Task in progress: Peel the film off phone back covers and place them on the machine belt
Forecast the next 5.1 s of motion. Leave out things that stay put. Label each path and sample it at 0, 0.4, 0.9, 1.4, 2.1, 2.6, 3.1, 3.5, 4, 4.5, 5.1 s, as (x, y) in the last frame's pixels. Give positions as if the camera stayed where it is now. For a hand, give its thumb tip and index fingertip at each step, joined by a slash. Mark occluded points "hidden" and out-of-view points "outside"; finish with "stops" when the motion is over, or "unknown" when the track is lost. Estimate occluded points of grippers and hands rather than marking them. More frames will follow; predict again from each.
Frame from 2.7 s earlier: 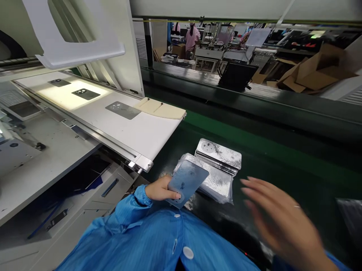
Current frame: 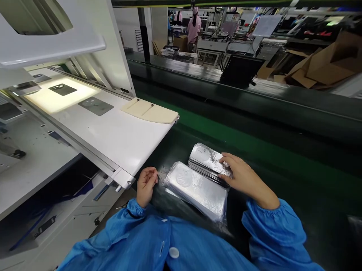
grey phone back cover: (210, 159) (210, 161) (210, 161) (210, 157) (131, 124) (116, 122) (119, 118) (113, 115) stops
right hand: (221, 173)/(220, 164) (221, 171)/(217, 161) (216, 173)/(217, 161) (219, 169)/(216, 161) (151, 134)/(146, 128) (111, 144)/(120, 129) (109, 140)/(121, 123) (121, 142)/(125, 129) (215, 162)/(217, 154) (216, 171)/(214, 162) (213, 169)/(213, 158)

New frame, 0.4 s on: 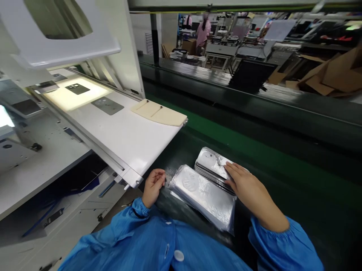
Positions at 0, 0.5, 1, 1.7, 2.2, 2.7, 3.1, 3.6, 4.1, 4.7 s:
grey phone back cover: (218, 165) (218, 165) (219, 162) (143, 125) (128, 122) (130, 118) (125, 115) stops
right hand: (229, 177)/(225, 167) (224, 179)/(225, 167) (227, 175)/(224, 167) (162, 136)/(157, 129) (122, 143)/(130, 129) (119, 139)/(131, 123) (132, 142)/(136, 129) (224, 168)/(225, 159) (224, 177)/(222, 168) (221, 175)/(222, 163)

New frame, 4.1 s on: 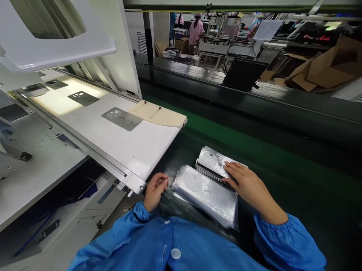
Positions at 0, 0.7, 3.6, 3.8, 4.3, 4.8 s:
grey phone back cover: (219, 163) (219, 163) hidden (185, 151) (137, 134) (139, 130)

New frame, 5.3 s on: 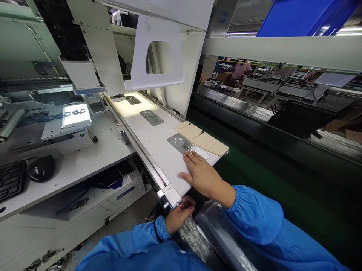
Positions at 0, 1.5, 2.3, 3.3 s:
left hand: (197, 206)/(195, 205) (177, 240)/(184, 243) (164, 147)/(163, 144) (210, 262)/(207, 264)
right hand: (178, 174)/(183, 155) (178, 175)/(183, 155) (235, 226)/(232, 192) (241, 266)/(242, 231)

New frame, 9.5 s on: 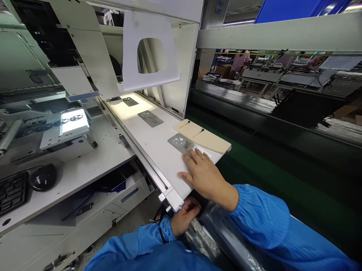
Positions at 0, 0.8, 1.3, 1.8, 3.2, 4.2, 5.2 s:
right hand: (180, 172)/(184, 155) (275, 232)/(268, 208) (272, 232)/(266, 209) (274, 234)/(269, 210) (282, 235)/(275, 216) (301, 248)/(284, 228) unknown

